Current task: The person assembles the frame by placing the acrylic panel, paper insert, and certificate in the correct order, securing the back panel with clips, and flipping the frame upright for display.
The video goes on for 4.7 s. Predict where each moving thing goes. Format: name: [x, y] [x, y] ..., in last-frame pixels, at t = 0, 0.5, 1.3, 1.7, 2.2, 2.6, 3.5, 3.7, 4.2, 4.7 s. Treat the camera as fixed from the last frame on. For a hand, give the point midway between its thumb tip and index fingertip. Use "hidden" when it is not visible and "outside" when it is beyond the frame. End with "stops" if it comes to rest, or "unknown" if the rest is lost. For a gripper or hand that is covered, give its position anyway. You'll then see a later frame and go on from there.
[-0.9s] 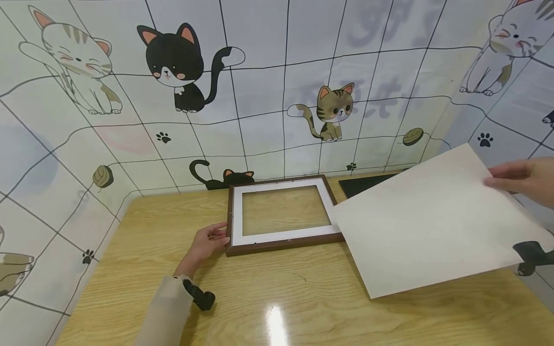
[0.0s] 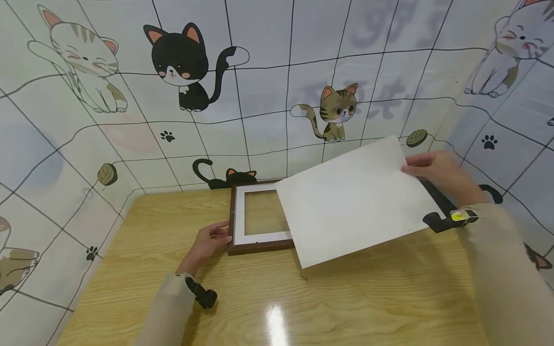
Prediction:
white paper sheet: [355, 202] [324, 195] [293, 202] [288, 206] stops
right hand: [406, 166] [373, 170] [340, 183] [335, 187] [330, 187] [331, 187] [330, 193] [330, 193] [339, 194] [354, 201]

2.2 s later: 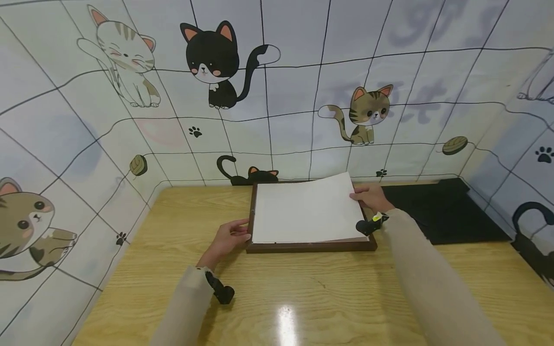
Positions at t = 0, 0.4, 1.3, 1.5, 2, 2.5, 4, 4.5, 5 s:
black back panel with stand: [440, 211] [440, 211] [440, 211] [440, 211] [440, 211] [440, 211] [440, 211] [433, 213] [426, 214]
right hand: [355, 192] [356, 192] [354, 198] [354, 198] [364, 200] [381, 208] [486, 221] unknown

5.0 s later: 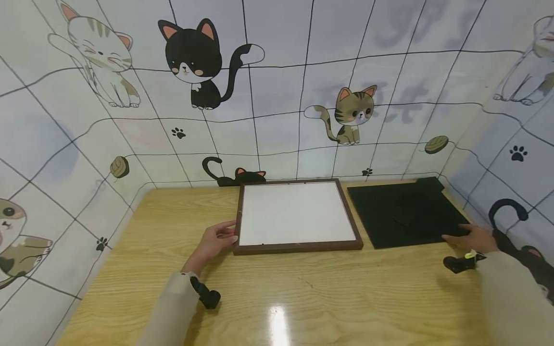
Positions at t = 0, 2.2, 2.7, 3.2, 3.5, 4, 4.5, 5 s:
black back panel with stand: [409, 212] hidden [413, 196] [418, 183] [421, 175] [389, 179] [353, 187] [320, 193]

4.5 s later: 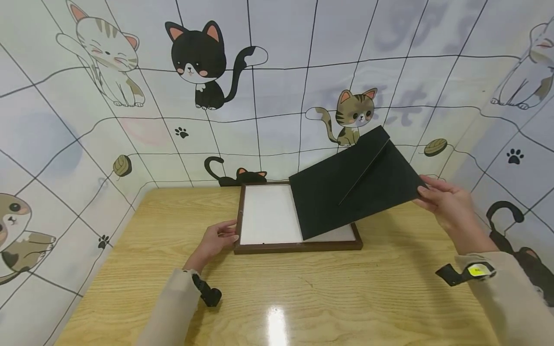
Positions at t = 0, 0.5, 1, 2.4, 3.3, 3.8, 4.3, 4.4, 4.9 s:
black back panel with stand: [355, 185] [323, 192] [308, 197] [296, 209] [296, 211] [295, 212] [296, 212] [296, 212] [297, 222]
left hand: [240, 229] [240, 229] [240, 229] [240, 229] [240, 229] [240, 229] [240, 229] [240, 229] [239, 241]
right hand: [423, 181] [384, 193] [366, 202] [353, 221] [351, 225] [351, 226] [353, 222] [353, 223] [357, 234]

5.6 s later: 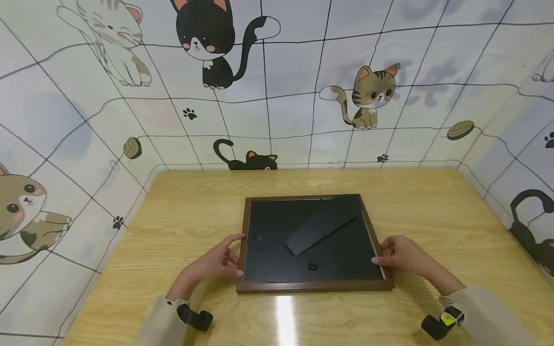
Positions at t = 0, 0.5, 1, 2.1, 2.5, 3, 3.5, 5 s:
brown wooden picture frame: [311, 241] [313, 257] stops
black back panel with stand: [310, 239] [312, 255] stops
left hand: [247, 254] [246, 268] [252, 249] stops
right hand: [381, 257] [386, 269] [381, 250] stops

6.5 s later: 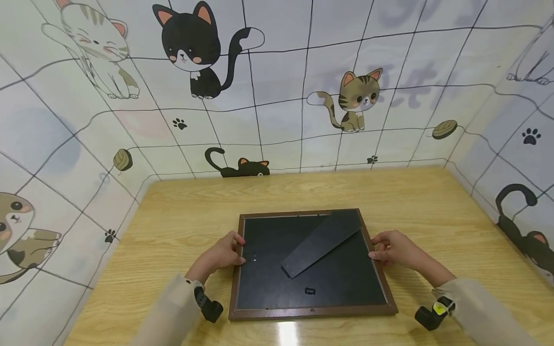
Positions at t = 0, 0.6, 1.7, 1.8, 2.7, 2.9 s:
left hand: [246, 254] [250, 249] [303, 223] [303, 223] [303, 227] [303, 228]

